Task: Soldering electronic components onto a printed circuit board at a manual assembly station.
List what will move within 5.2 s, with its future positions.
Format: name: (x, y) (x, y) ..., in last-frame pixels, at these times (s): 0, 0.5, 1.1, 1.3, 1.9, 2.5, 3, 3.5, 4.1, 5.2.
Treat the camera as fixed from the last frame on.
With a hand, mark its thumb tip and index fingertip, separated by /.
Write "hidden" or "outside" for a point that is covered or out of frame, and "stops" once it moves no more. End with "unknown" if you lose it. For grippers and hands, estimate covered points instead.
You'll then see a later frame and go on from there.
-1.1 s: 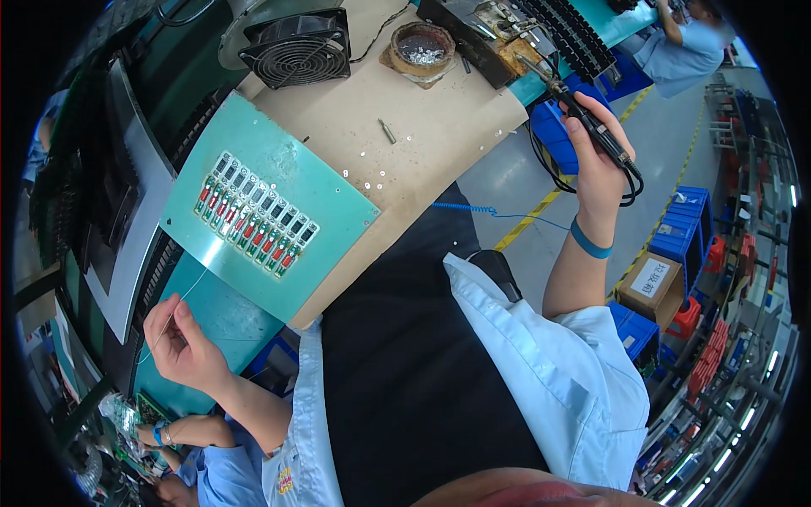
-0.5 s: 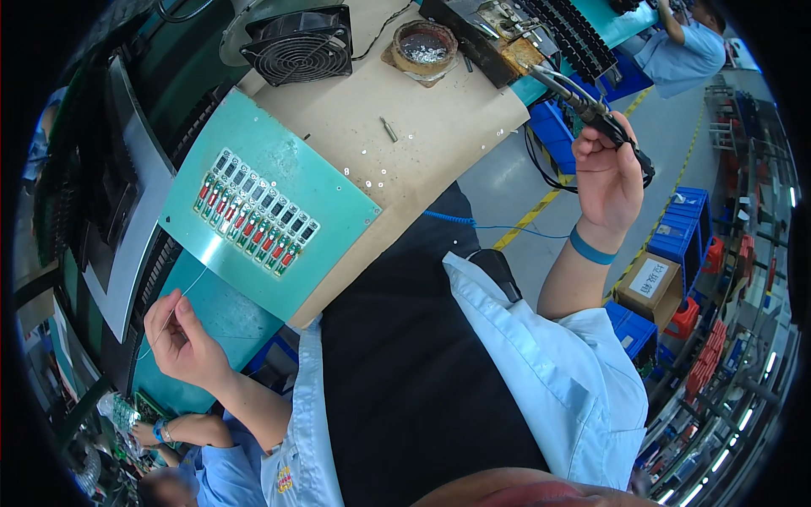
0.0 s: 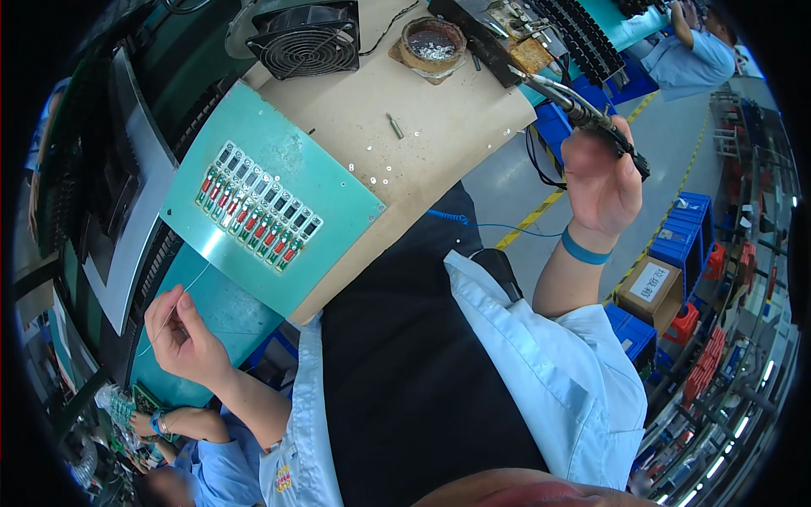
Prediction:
black soldering iron: (587, 117) (492, 124) (293, 197) (285, 194) (279, 196) (276, 196) (273, 196) (278, 199) (286, 194) (291, 203)
thin silver solder wire: (182, 293) (147, 290) (120, 239) (121, 226) (137, 214) (134, 210) (141, 206) (136, 210) (132, 218) (144, 213)
left hand: (181, 293)/(178, 288) (149, 293)/(144, 291) (118, 240)/(113, 232) (118, 228)/(115, 219) (115, 228)/(117, 219) (126, 220)/(116, 211) (138, 215)/(131, 204) (145, 209)/(143, 198) (141, 215)/(137, 206) (155, 213)/(153, 201)
right hand: (628, 161)/(609, 110) (522, 167)/(516, 119) (305, 244)/(298, 192) (297, 244)/(289, 192) (289, 249)/(283, 200) unknown

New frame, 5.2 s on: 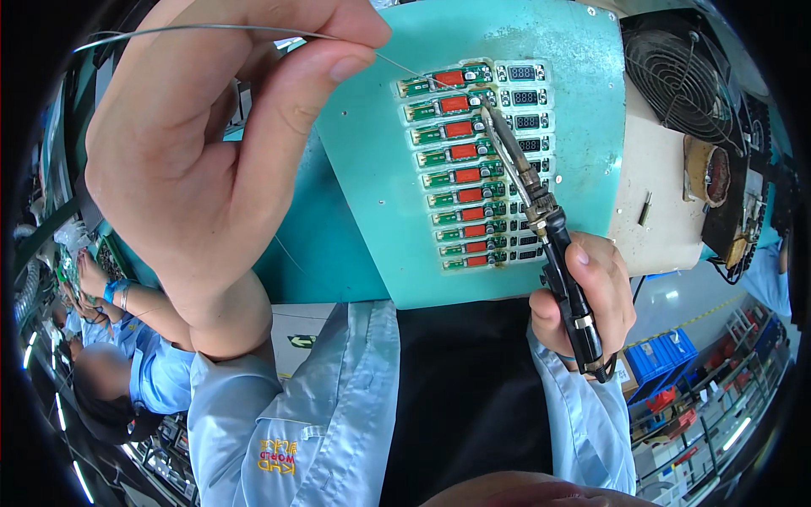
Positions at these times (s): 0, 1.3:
black soldering iron: (551, 226) (590, 252)
thin silver solder wire: (304, 33) (338, 25)
left hand: (335, 52)/(368, 27) (401, 54)/(388, 22)
right hand: (521, 295)/(561, 248) (550, 334)/(607, 281)

